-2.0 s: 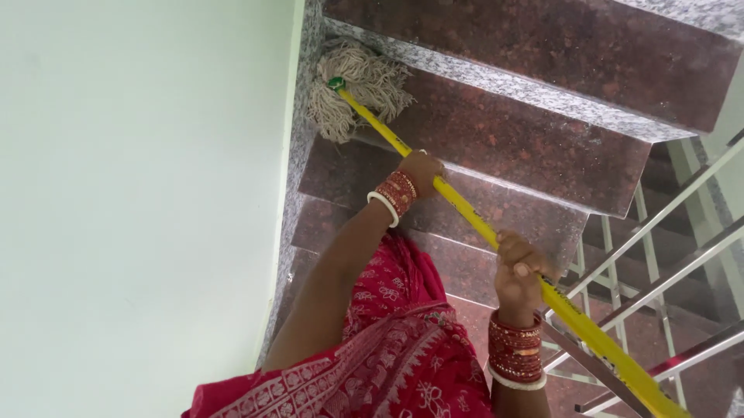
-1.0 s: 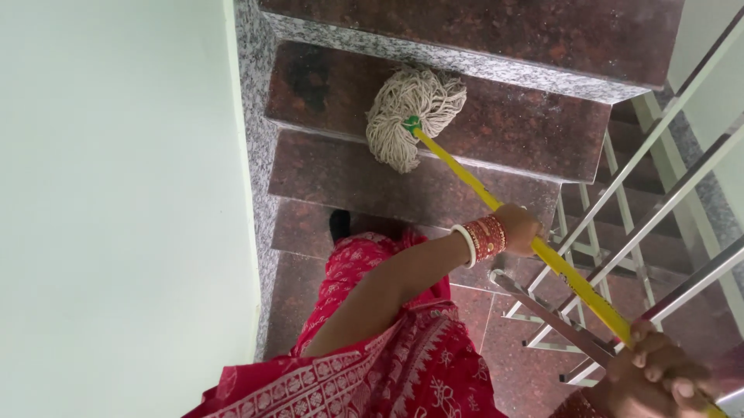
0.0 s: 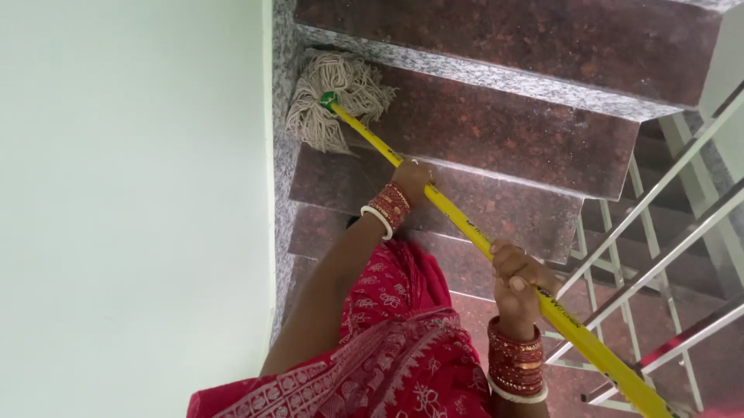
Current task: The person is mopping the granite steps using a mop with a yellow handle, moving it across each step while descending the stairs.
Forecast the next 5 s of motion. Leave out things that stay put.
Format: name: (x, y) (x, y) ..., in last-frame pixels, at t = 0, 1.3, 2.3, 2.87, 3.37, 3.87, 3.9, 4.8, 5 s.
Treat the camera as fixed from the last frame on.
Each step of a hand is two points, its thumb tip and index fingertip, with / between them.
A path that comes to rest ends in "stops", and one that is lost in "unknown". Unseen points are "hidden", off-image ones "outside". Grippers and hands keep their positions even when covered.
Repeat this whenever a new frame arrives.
string mop with yellow handle: (439, 200) (553, 244) (471, 221) (667, 356) (678, 366) (596, 348) (590, 347) (639, 343) (639, 333)
left hand: (433, 186)/(431, 186) (534, 235)/(532, 227) (459, 208)/(449, 204) (652, 344)/(627, 331) (648, 352)/(645, 344) (563, 349)/(560, 343) (554, 345)/(552, 340) (620, 345)/(603, 331) (621, 336)/(615, 331)
right hand: (518, 282)/(518, 291) (659, 374)/(645, 374) (559, 323)/(554, 332) outside outside outside outside outside outside

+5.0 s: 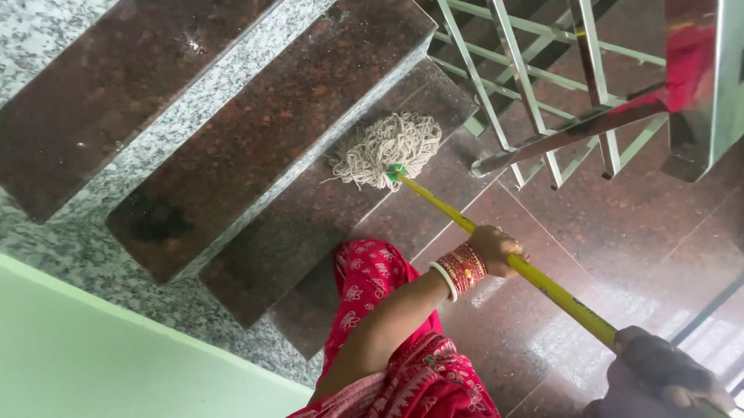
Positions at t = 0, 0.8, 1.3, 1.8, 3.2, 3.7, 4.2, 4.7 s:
string mop with yellow handle: (522, 267) (524, 218) (444, 211) (531, 195) (577, 211) (531, 189) (441, 230) (460, 222)
left hand: (524, 264)/(519, 260) (520, 214)/(502, 210) (443, 200)/(428, 201) (535, 180)/(515, 181) (558, 206)/(553, 200) (511, 180)/(507, 177) (429, 223)/(423, 222) (448, 217)/(448, 211)
right hand: (686, 383)/(662, 362) (592, 353)/(602, 347) (513, 311)/(515, 310) (613, 339)/(614, 346) (696, 324)/(687, 322) (601, 279)/(603, 283) (563, 277)/(557, 282) (589, 301)/(586, 300)

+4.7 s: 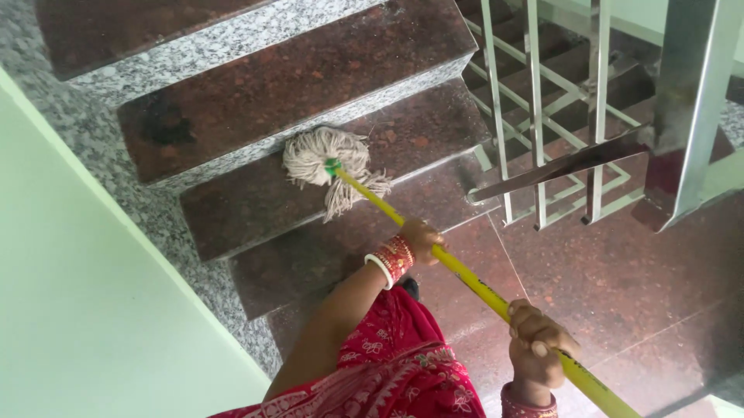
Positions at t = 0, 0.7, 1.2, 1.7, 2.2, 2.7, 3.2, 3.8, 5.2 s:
string mop with yellow handle: (446, 259) (545, 265) (457, 251) (372, 247) (413, 209) (476, 188) (402, 188) (296, 207) (479, 222)
left hand: (440, 255)/(442, 250) (531, 258)/(528, 254) (454, 238)/(448, 237) (377, 228)/(368, 234) (419, 191)/(407, 195) (470, 180)/(469, 177) (405, 180)/(402, 177) (302, 191)/(297, 198) (494, 207)/(484, 202)
right hand: (538, 351)/(538, 351) (594, 364)/(590, 367) (507, 346)/(515, 349) (422, 331)/(440, 330) (442, 285)/(451, 290) (523, 251)/(525, 260) (445, 240)/(455, 244) (331, 232)/(348, 231) (479, 304)/(486, 317)

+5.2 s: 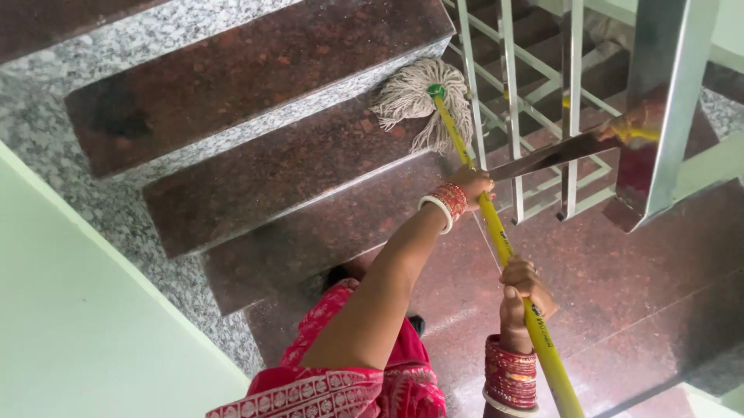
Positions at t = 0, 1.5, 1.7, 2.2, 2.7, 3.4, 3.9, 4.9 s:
string mop with yellow handle: (488, 211) (469, 227) (483, 214) (429, 257) (400, 261) (239, 235) (310, 252) (329, 239)
left hand: (493, 198)/(483, 194) (459, 212)/(453, 211) (469, 206)/(464, 201) (417, 244)/(414, 239) (399, 249)/(393, 245) (247, 218)/(243, 213) (324, 231)/(321, 228) (336, 225)/(334, 225)
right hand: (508, 283)/(511, 294) (559, 295)/(562, 297) (588, 274)/(584, 275) (513, 318)/(516, 319) (477, 328)/(481, 327) (267, 260)/(280, 260) (349, 318)/(363, 317) (390, 289)/(394, 292)

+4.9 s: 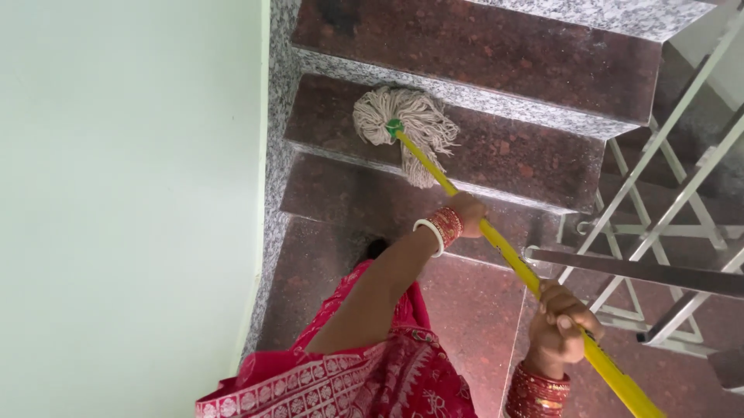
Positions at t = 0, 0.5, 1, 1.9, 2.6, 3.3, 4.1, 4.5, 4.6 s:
string mop with yellow handle: (493, 236) (401, 168) (403, 224) (371, 273) (374, 241) (551, 404) (498, 377) (588, 414) outside
left hand: (483, 226)/(478, 224) (394, 165)/(390, 160) (397, 211)/(396, 209) (377, 259)/(366, 258) (380, 227)/(371, 225) (540, 378)/(538, 375) (490, 353)/(481, 345) (575, 395)/(557, 376) (588, 406)/(573, 386)
right hand: (566, 323)/(558, 326) (455, 211)/(456, 219) (462, 287)/(466, 294) (391, 322)/(403, 325) (394, 283)/(400, 288) outside outside outside outside

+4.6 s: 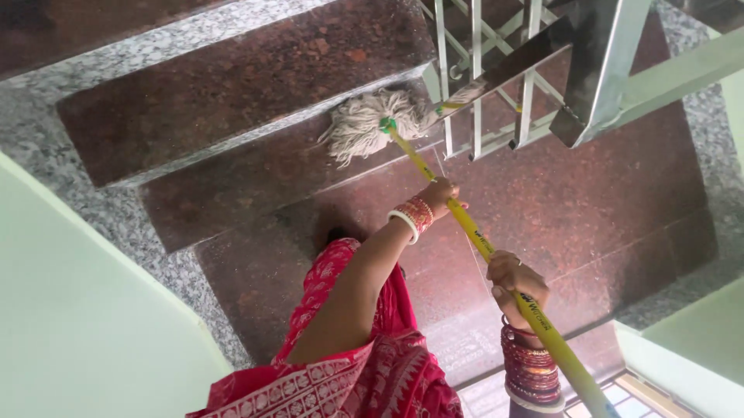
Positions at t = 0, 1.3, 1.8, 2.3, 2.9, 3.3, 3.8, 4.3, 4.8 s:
string mop with yellow handle: (460, 216) (518, 246) (519, 211) (534, 210) (505, 206) (449, 214) (449, 210) (370, 198) (325, 201)
left hand: (467, 207)/(452, 200) (513, 239)/(501, 238) (508, 204)/(509, 202) (521, 200)/(521, 201) (505, 195)/(497, 195) (447, 206)/(443, 206) (447, 207)/(441, 206) (366, 192)/(367, 189) (329, 196)/(327, 192)
right hand: (497, 288)/(506, 294) (576, 312)/(576, 317) (603, 301)/(604, 299) (635, 335)/(636, 342) (595, 319)/(585, 323) (498, 286)/(499, 290) (512, 283)/(505, 287) (416, 251)/(417, 257) (369, 237)/(374, 244)

